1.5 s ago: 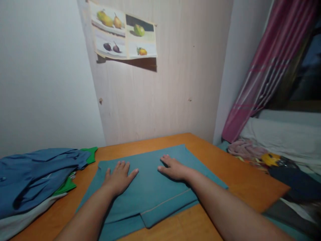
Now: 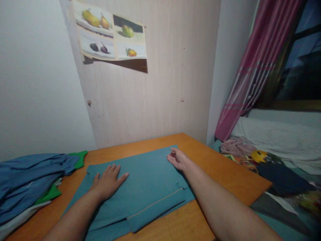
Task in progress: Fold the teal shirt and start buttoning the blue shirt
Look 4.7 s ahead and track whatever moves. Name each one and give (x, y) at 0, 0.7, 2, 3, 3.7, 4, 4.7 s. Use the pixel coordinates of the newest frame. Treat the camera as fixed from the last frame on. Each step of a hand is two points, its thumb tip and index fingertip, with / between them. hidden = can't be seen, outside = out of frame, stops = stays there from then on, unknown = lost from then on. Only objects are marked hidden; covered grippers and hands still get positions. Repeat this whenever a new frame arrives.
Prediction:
right hand: (173, 148)/(173, 151) (173, 148)/(173, 150) (178, 146)/(178, 149) (182, 143)/(181, 146) (158, 155)/(157, 157) (171, 147)/(171, 147) (156, 145)/(155, 147)

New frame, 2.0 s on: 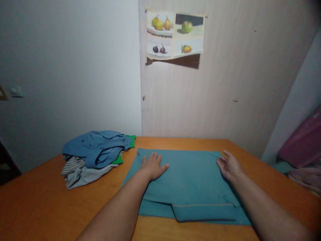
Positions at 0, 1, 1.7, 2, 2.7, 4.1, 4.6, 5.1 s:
right hand: (223, 152)/(223, 155) (230, 150)/(228, 153) (200, 155)/(197, 157) (215, 151)/(215, 150) (196, 144)/(194, 146) (216, 142)/(212, 143) (222, 143)/(217, 142) (223, 143)/(218, 145)

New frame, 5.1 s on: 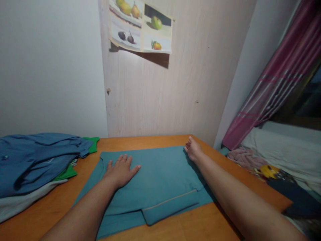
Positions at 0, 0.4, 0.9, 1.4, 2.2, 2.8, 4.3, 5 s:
right hand: (189, 138)/(185, 141) (197, 145)/(194, 148) (198, 156)/(195, 160) (193, 162)/(189, 167) (202, 157)/(201, 159) (181, 152)/(180, 153) (171, 163)/(174, 158) (171, 163)/(174, 157)

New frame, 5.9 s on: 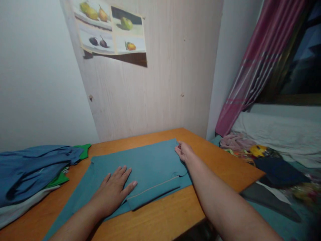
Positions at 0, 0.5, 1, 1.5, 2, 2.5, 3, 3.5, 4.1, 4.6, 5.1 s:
right hand: (178, 142)/(178, 143) (179, 143)/(178, 145) (179, 141)/(176, 142) (176, 154)/(174, 156) (192, 150)/(191, 151) (194, 150)/(194, 150) (190, 152)/(189, 152) (188, 155)/(188, 154) (189, 156)/(189, 154) (188, 147)/(187, 150) (164, 141)/(166, 141)

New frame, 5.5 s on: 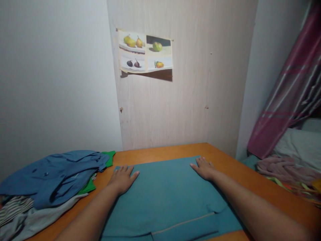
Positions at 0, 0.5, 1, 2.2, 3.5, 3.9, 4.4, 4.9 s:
teal shirt: (164, 199) (164, 199) (164, 199) (163, 195) (163, 203) (169, 216) (179, 234) (176, 230)
left hand: (138, 173)/(133, 167) (155, 168)/(150, 160) (161, 170)/(156, 163) (130, 163)/(130, 158) (125, 171)/(125, 174) (116, 190)/(112, 197) (107, 217)/(104, 223) (102, 240)/(105, 238)
right hand: (191, 164)/(196, 159) (173, 161)/(177, 153) (166, 166)/(169, 158) (192, 158)/(188, 153) (200, 161)/(200, 162) (217, 173)/(214, 171) (237, 196)/(230, 187) (242, 210)/(234, 198)

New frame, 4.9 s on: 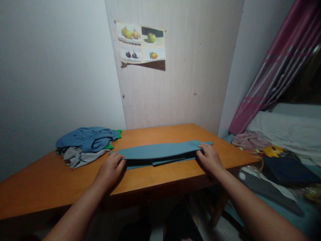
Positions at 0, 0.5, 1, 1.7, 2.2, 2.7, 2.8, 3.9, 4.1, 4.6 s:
left hand: (125, 160)/(126, 162) (126, 166)/(126, 167) (127, 165)/(127, 167) (127, 169)/(126, 168) (116, 160)/(113, 165) (123, 150)/(122, 156) (135, 149)/(135, 154) (159, 154)/(158, 149) (159, 154)/(158, 149) (144, 154)/(142, 150)
right hand: (199, 151)/(197, 147) (200, 154)/(198, 150) (199, 153)/(197, 149) (202, 156)/(198, 151) (214, 154)/(209, 149) (199, 146)/(196, 144) (189, 145)/(186, 144) (158, 149)/(159, 144) (158, 153)/(159, 148) (157, 153)/(159, 148)

